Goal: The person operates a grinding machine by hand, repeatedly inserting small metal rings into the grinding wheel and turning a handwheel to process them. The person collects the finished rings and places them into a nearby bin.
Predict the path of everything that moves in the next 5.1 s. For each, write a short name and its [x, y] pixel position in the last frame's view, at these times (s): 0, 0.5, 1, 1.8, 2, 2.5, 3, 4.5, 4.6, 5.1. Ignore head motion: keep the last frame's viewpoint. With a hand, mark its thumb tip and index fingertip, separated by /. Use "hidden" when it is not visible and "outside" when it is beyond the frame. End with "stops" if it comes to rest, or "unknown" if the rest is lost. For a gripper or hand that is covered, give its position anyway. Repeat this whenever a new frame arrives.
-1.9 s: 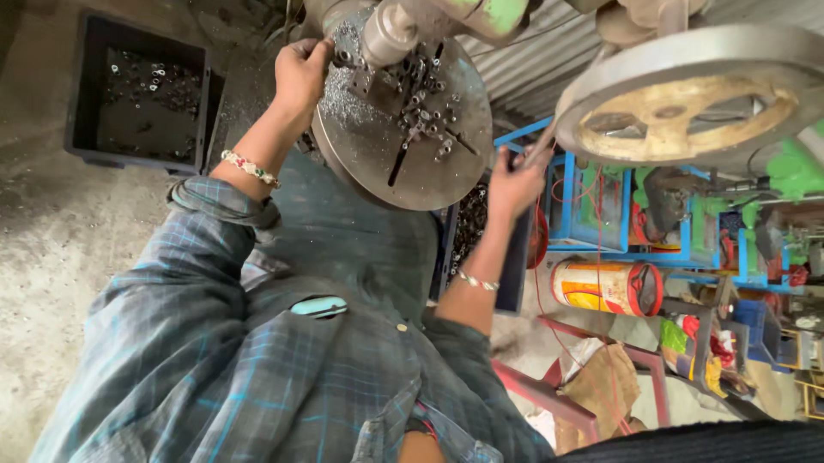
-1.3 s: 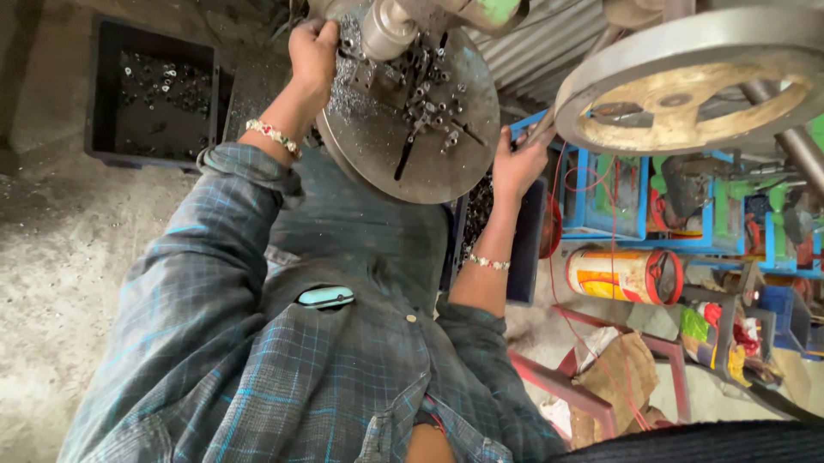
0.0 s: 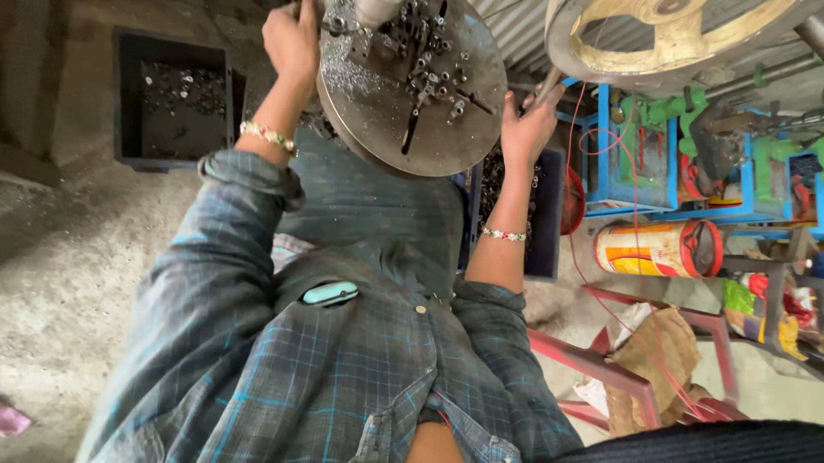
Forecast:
steel feed lever: [551, 80] [549, 81] [554, 73] [561, 106] [565, 101] [598, 22] [615, 19] [623, 32] [623, 32] [633, 32]
small metal rings: hidden hidden hidden hidden hidden hidden hidden [344, 19] [358, 20] [367, 37]
left hand: outside/[305, 6] [359, 57]/[319, 17] [327, 165]/[314, 174] [343, 230]/[338, 217] [405, 186]/[409, 168] [431, 94]/[440, 60] [445, 156]/[441, 121] [335, 11]/[332, 20] [347, 13]/[341, 19] [353, 26]/[351, 27]
right hand: [508, 93]/[556, 79] [508, 92]/[552, 81] [507, 89]/[559, 73] [530, 93]/[551, 101] [530, 92]/[552, 92] [528, 78]/[553, 75] [543, 69]/[572, 62] [545, 89]/[567, 90] [546, 89]/[567, 90] [558, 57]/[571, 60]

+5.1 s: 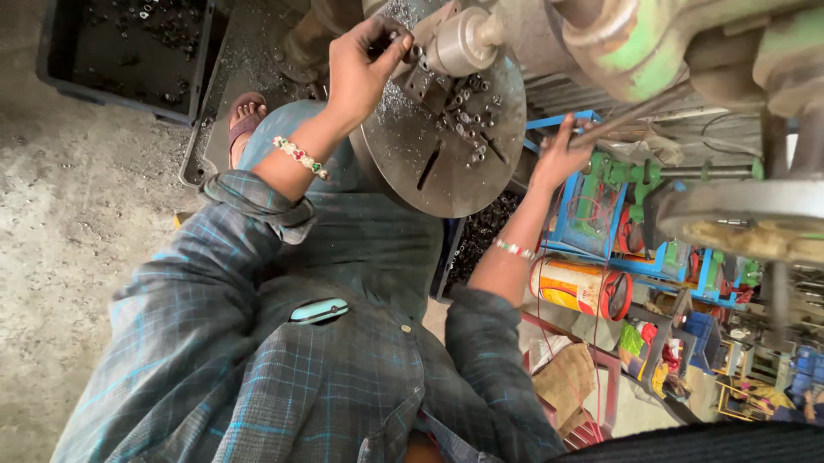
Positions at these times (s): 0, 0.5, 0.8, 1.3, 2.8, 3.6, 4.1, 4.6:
steel feed lever: [633, 116] [653, 207] [622, 132] [619, 136] hidden [616, 143] [603, 141] [561, 165]
small metal rings: [416, 53] [404, 68] [398, 60] [388, 47] [396, 73] [383, 58] hidden hidden
left hand: [406, 38]/[402, 37] [400, 60]/[398, 59] [337, 5]/[337, 10] [380, 29]/[363, 50] [393, 53]/[392, 69] [372, 31]/[374, 54] unknown
right hand: [567, 115]/[575, 120] [598, 38]/[601, 36] [564, 137]/[563, 133] [555, 160]/[552, 159] [564, 105]/[563, 100] [545, 171]/[553, 164] [545, 151]/[553, 151] [533, 156]/[543, 157]

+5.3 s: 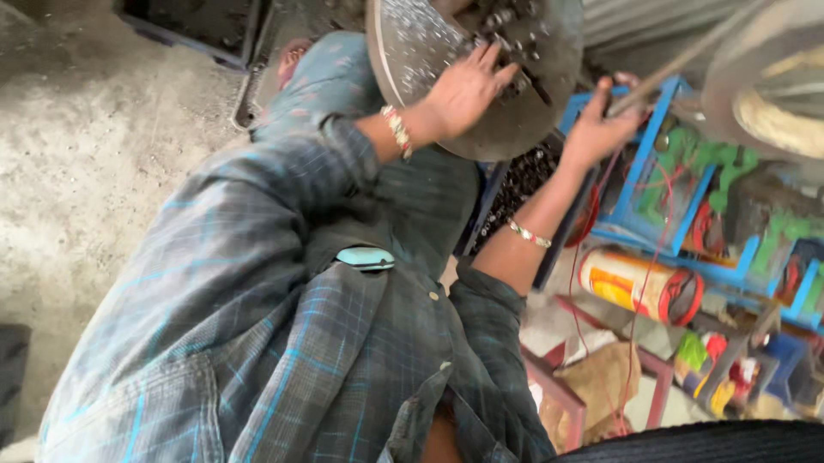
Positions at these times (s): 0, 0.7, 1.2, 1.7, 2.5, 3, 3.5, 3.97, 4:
steel feed lever: [682, 60] [694, 64] [693, 67] [734, 151] [683, 62] [679, 72] [679, 73] [723, 157] [722, 155]
left hand: [492, 88]/[503, 66] outside outside outside outside outside outside outside outside
right hand: [604, 80]/[619, 78] [608, 90]/[620, 91] [608, 90]/[621, 91] outside [578, 99]/[629, 98] [582, 95]/[619, 99] [585, 85]/[618, 92] outside outside

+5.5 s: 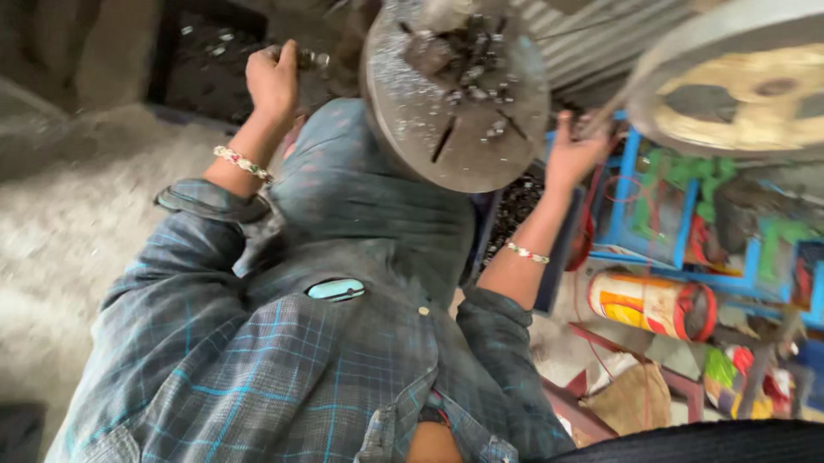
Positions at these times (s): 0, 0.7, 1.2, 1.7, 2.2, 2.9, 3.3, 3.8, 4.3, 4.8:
steel feed lever: [608, 111] hidden hidden hidden [549, 125] [550, 117] [560, 118] [572, 119] [585, 120] [634, 88]
small metal rings: hidden hidden hidden hidden hidden hidden hidden [369, 76] [395, 28] [410, 29]
left hand: [302, 44]/[298, 64] [267, 79]/[250, 84] [329, 148]/[326, 132] [323, 151]/[321, 138] [370, 192]/[374, 176] [467, 127]/[474, 111] [464, 119]/[471, 104] [398, 83]/[382, 63] [386, 24]/[391, 13] [405, 18]/[407, 16]
right hand: [566, 110]/[593, 109] [561, 107]/[583, 106] [519, 44]/[536, 43] [534, 83]/[548, 86] [537, 108]/[548, 114] [533, 105]/[557, 104] [540, 95]/[558, 96] [546, 98]/[562, 99] [556, 113]/[575, 117] [571, 110]/[588, 116]

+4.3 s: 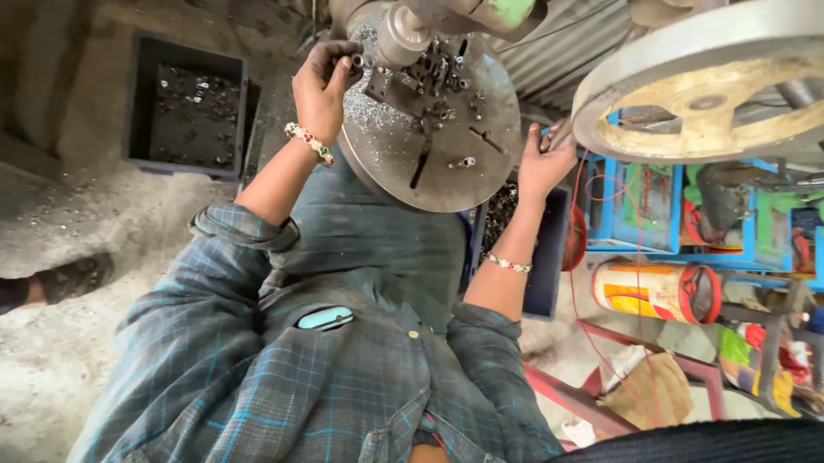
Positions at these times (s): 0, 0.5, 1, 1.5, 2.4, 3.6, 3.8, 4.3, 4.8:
steel feed lever: [563, 129] [608, 92] [702, 155] [609, 70] [581, 116] [691, 164] [688, 153] [626, 81] [584, 111]
small metal rings: [357, 60] [373, 60] [381, 75] [378, 60] [364, 56] [390, 73] [387, 66] [381, 53] [368, 49]
left hand: [347, 57]/[351, 46] [366, 50]/[368, 47] [374, 64]/[373, 65] [372, 47]/[369, 48] [356, 33]/[343, 50] [386, 44]/[379, 66] [386, 39]/[377, 59] [378, 24]/[371, 49] [359, 11]/[356, 31]
right hand: [533, 125]/[552, 127] [547, 120]/[565, 124] [556, 27]/[565, 21] [552, 83]/[553, 73] [550, 126]/[547, 121] [583, 2]/[580, 2] [579, 6]/[576, 9] [566, 127]/[576, 125] [548, 111]/[566, 109]

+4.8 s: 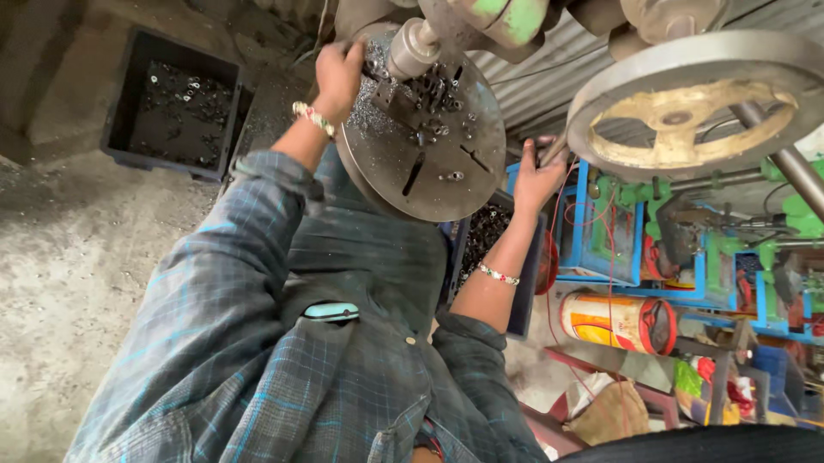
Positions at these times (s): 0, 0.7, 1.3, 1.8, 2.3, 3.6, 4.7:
steel feed lever: [559, 144] [574, 141] [546, 159] [581, 118] [586, 123] [680, 165] [582, 112]
small metal rings: hidden hidden hidden hidden [359, 78] [377, 90] [360, 75]
left hand: [364, 34]/[359, 51] [181, 176]/[154, 183] [347, 163]/[346, 155] [415, 155]/[419, 138] [358, 68]/[350, 66] [374, 84]/[368, 85] [353, 57]/[347, 74]
right hand: [528, 142]/[544, 141] [533, 148]/[556, 144] [521, 147]/[542, 147] [523, 142]/[549, 137] [528, 148]/[549, 146] [541, 83]/[555, 81] [523, 144]/[539, 142]

